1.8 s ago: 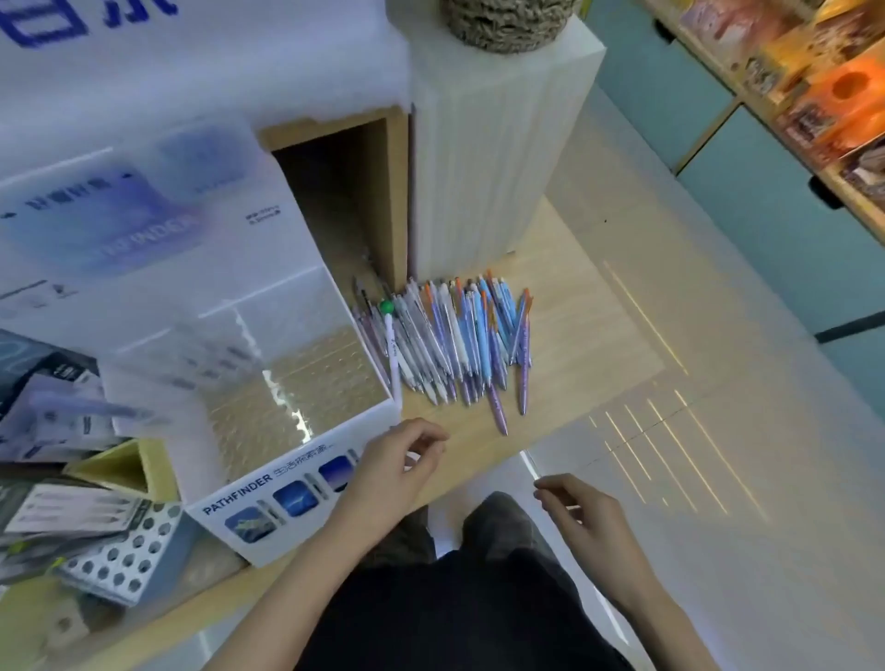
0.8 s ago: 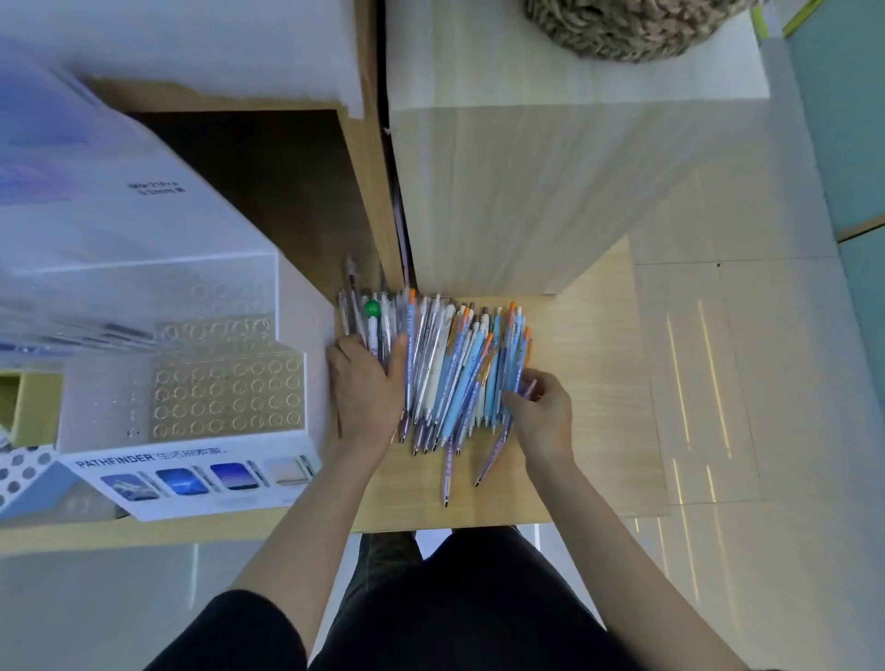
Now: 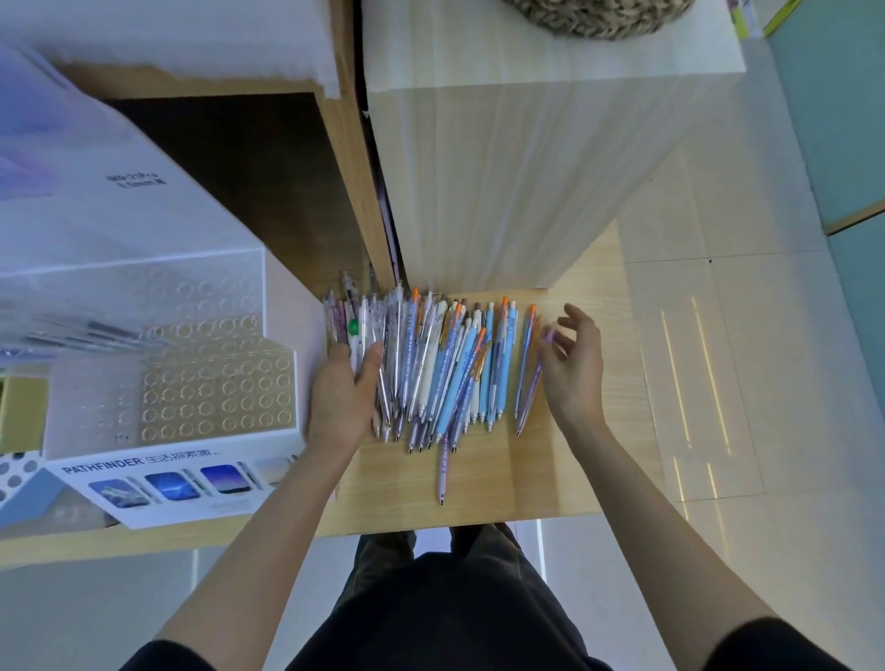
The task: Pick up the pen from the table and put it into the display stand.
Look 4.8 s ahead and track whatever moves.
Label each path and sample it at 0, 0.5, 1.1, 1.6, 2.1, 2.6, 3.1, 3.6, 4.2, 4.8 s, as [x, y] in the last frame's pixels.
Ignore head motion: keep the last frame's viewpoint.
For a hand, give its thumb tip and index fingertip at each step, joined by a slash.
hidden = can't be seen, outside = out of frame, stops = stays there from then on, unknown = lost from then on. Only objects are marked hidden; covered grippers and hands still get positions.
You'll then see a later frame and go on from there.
bunch of clear pens: [373, 339] [383, 337] [389, 341] [386, 356] [343, 382] [56, 524] outside outside outside outside
light blue pen: hidden hidden [496, 358] [481, 376] [413, 411] [148, 546] outside outside outside outside
purple pen with pink top: [535, 382] [523, 365] [507, 364] [504, 382] [374, 429] [155, 509] outside outside outside outside
blue pen with orange top: [526, 360] [514, 345] [488, 338] [500, 328] [425, 325] [203, 388] outside outside outside outside
blue pen with orange top: hidden hidden hidden hidden hidden [130, 422] outside outside outside outside
white pen with green ball top: [355, 353] hidden hidden [383, 374] hidden hidden hidden hidden hidden hidden
left hand: [373, 342]/[364, 364] [427, 335]/[350, 342] [412, 347]/[389, 373] [422, 355]/[404, 369] [381, 371]/[363, 360] [97, 521]/[62, 545] outside outside outside outside
right hand: [542, 333]/[564, 304] [476, 355]/[504, 343] [485, 358]/[489, 354] [482, 342]/[479, 350] [387, 368]/[385, 381] [121, 478]/[90, 480] outside outside outside outside

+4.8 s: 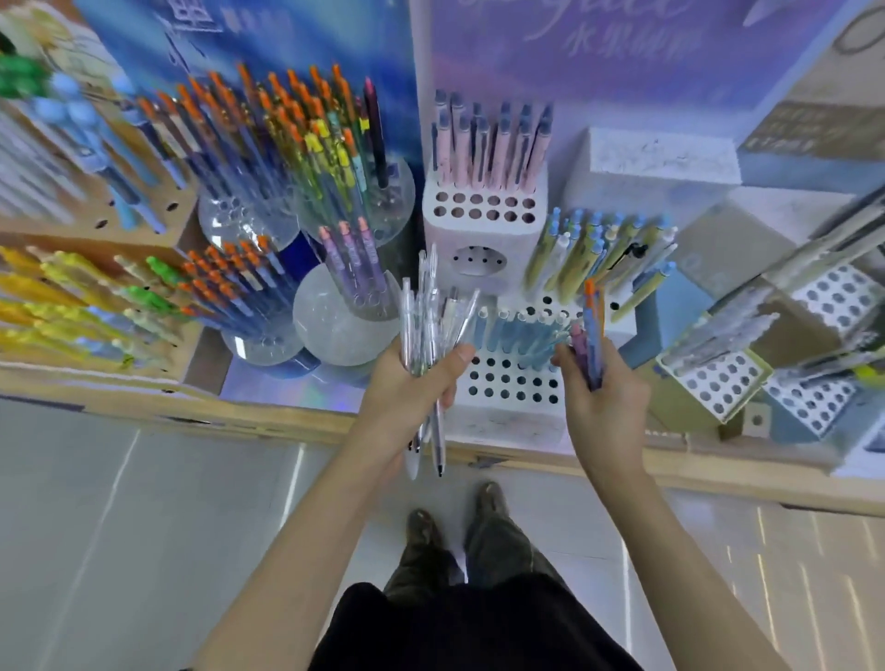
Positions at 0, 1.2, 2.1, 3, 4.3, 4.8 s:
bunch of clear pens: [429, 349] [303, 355] [164, 321] [173, 314] stops
purple pen with pink top: [581, 353] [425, 331] [321, 275] [337, 269] [340, 274] [351, 274]
blue pen with orange top: [592, 336] [449, 291] [314, 213] [327, 226] [317, 233] [320, 221]
blue pen with orange top: [600, 332] [459, 289] [320, 214] [331, 224] [323, 230] [326, 219]
left hand: [467, 343]/[453, 360] [353, 353]/[333, 369] [198, 332]/[179, 346] [209, 324]/[188, 343] [210, 327]/[200, 330] [209, 326]/[203, 331]
right hand: [565, 348]/[566, 353] [419, 305]/[416, 326] [295, 246]/[283, 236] [302, 250]/[298, 239] [306, 258]/[301, 251] [311, 246]/[315, 239]

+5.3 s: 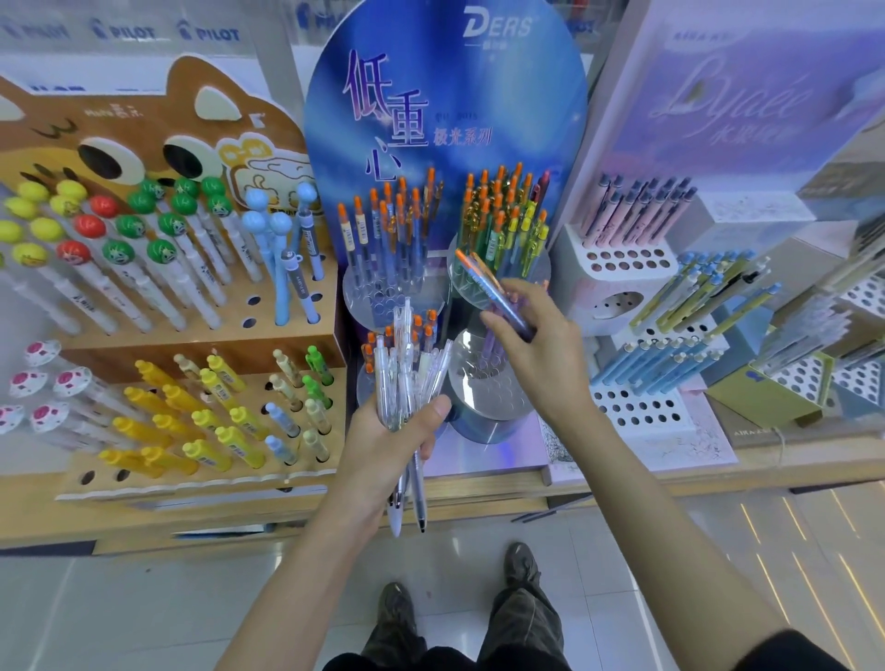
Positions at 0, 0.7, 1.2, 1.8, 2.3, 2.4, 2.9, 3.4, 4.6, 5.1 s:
bunch of clear pens: [405, 398] [327, 413] [310, 424] [311, 432] [298, 434] [297, 436] [286, 449] [292, 455] [148, 443] [73, 389]
blue pen with orange top: [494, 295] [463, 312] [462, 396] [424, 388] [454, 406] [453, 406] [416, 395] [387, 387] hidden hidden
blue pen with orange top: [502, 291] [470, 312] [463, 386] [426, 380] [451, 397] [450, 397] [407, 396] [378, 390] hidden hidden
white pen with green ball top: hidden hidden hidden hidden hidden hidden hidden hidden [158, 425] [97, 346]
left hand: [443, 397]/[433, 405] [365, 403]/[355, 427] [344, 417]/[335, 439] [347, 423]/[341, 443] [334, 428]/[327, 440] [332, 429]/[328, 438] [321, 443]/[314, 455] [322, 444]/[329, 466] [209, 427]/[220, 410] [124, 385]/[138, 371]
right hand: [489, 310]/[499, 289] [466, 342]/[459, 354] [451, 403]/[448, 394] [420, 396]/[422, 400] [442, 408]/[437, 406] [439, 409]/[435, 404] [412, 404]/[418, 408] [368, 401]/[367, 408] [155, 381]/[133, 313] [95, 297]/[141, 239]

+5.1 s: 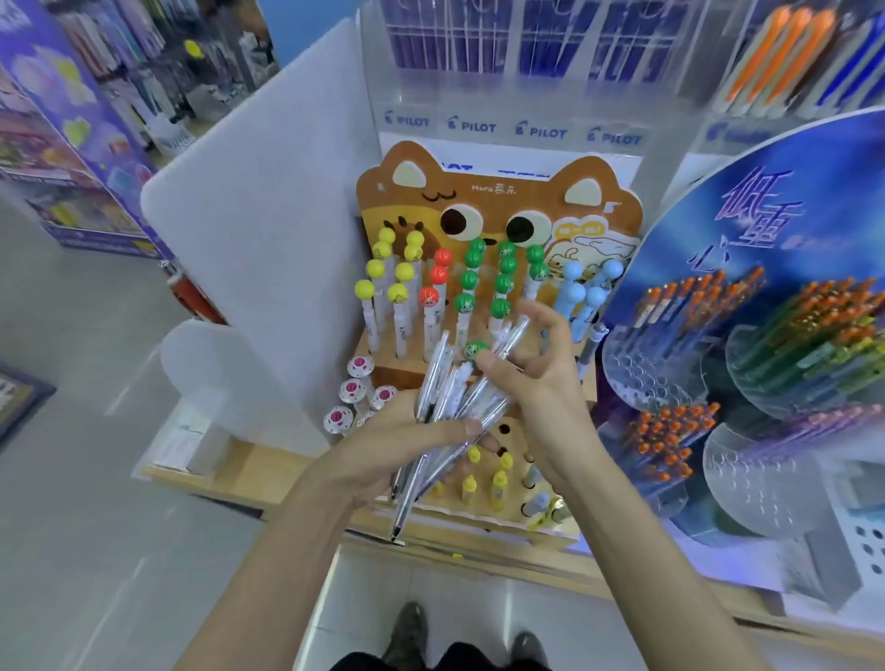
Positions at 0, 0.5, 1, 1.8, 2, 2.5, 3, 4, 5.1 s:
bunch of clear pens: [440, 422] [469, 422] [484, 420] [428, 409] [431, 406] [428, 400] [463, 402] [738, 510] outside
white pen with green ball top: [459, 387] [511, 358] [555, 326] [540, 305] [538, 313] [526, 320] [527, 319] [527, 319] hidden
left hand: [480, 428]/[491, 418] [507, 438]/[516, 432] [517, 435]/[530, 433] [456, 416]/[470, 413] [467, 414]/[473, 414] [453, 407]/[467, 393] [489, 408]/[504, 404] [794, 529]/[790, 520] outside
right hand: [475, 348]/[510, 302] [529, 321]/[527, 297] [599, 273]/[599, 249] [555, 277]/[554, 254] [550, 286]/[547, 263] [535, 304]/[533, 286] [573, 311]/[555, 297] outside outside

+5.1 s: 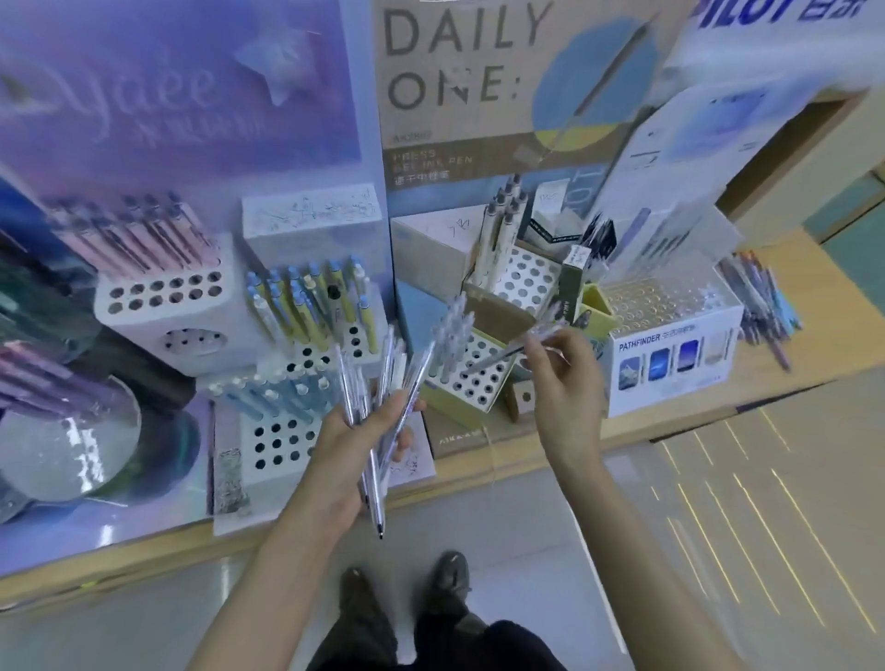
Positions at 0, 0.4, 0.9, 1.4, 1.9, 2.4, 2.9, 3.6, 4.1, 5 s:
bunch of clear pens: [376, 412] [376, 398] [385, 383] [382, 380] [396, 379] [398, 373] [379, 377] [384, 373] [395, 357] [479, 278]
clear gel pen: [512, 349] [495, 325] [468, 329] [466, 327] [465, 331] [462, 333] [458, 335] hidden hidden hidden
clear gel pen: [411, 394] [407, 382] [417, 366] [417, 362] [434, 356] [455, 347] [474, 330] [465, 332] hidden hidden
white gel pen: hidden hidden [405, 364] [402, 362] [415, 359] [421, 355] [400, 382] [407, 375] [432, 364] [545, 203]
clear gel pen: hidden hidden hidden hidden hidden hidden hidden [401, 334] [422, 315] [483, 229]
left hand: [406, 395]/[414, 387] [408, 377]/[414, 371] [414, 362]/[427, 361] [415, 358]/[423, 352] [428, 356]/[435, 349] [433, 348]/[437, 342] [409, 355]/[417, 342] [421, 356]/[423, 347] [433, 329]/[443, 332] [486, 230]/[487, 238]
right hand: [528, 338]/[528, 342] [514, 317]/[511, 317] [482, 312]/[484, 309] [489, 292]/[485, 296] [478, 286]/[493, 305] [468, 315]/[466, 327] [495, 306]/[500, 322] [481, 328]/[475, 324] [449, 316]/[446, 325] [564, 172]/[558, 163]

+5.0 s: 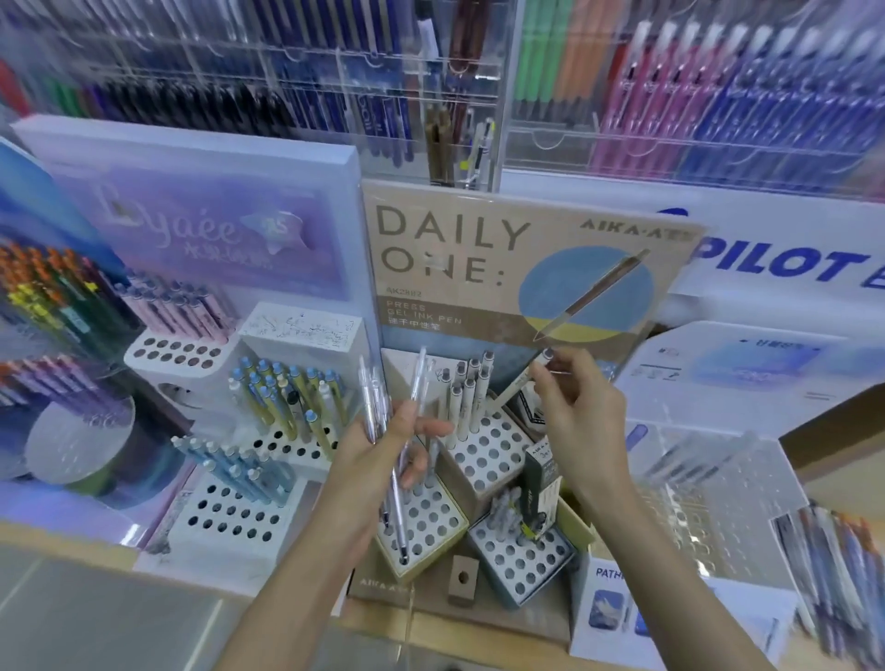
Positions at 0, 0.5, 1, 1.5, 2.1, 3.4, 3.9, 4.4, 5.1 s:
bunch of clear pens: [391, 440] [388, 449] [385, 456] [373, 486] [327, 542] [308, 538] [298, 535] [337, 545] [319, 527]
white gel pen: [519, 383] [495, 389] [490, 393] [496, 387] stops
clear gel pen: [416, 394] [408, 402] [410, 411] [424, 428] [437, 499] [435, 473] [431, 481] hidden hidden
clear gel pen: hidden hidden hidden hidden [334, 580] [355, 597] [367, 543] [442, 489] [441, 482]
left hand: [412, 398]/[423, 403] [405, 404]/[420, 411] [403, 425]/[413, 416] [415, 455]/[412, 446] [365, 505]/[381, 502] [343, 511]/[333, 542] [349, 517]/[360, 501] [338, 486]/[353, 504] [311, 490]/[332, 504]
right hand: [536, 363]/[536, 351] [494, 369]/[502, 371] [490, 379]/[498, 382] [433, 429]/[433, 409] [446, 466]/[442, 460] [443, 472]/[443, 458] [435, 472]/[439, 440] [433, 500]/[437, 488] [424, 495]/[441, 501]

